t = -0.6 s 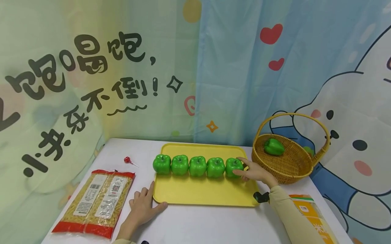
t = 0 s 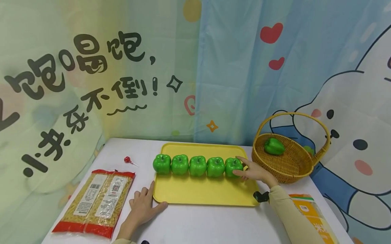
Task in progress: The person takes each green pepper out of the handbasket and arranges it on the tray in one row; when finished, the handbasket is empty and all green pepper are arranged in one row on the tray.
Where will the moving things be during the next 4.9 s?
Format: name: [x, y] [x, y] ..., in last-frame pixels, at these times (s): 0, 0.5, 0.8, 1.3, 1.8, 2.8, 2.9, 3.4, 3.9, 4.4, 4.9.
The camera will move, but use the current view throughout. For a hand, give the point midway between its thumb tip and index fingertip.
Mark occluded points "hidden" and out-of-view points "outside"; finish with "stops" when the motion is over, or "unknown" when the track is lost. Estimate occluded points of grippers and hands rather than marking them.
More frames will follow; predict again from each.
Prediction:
green bell pepper: [274, 146] [274, 146] [274, 146] [273, 146] [273, 146] [272, 149] [272, 149] [276, 141] [267, 158] [257, 170] [254, 170]
right hand: [238, 163] [238, 162] [249, 157] [273, 142] [276, 142] [275, 146] [276, 145] [281, 140] [273, 157] [263, 169] [262, 169]

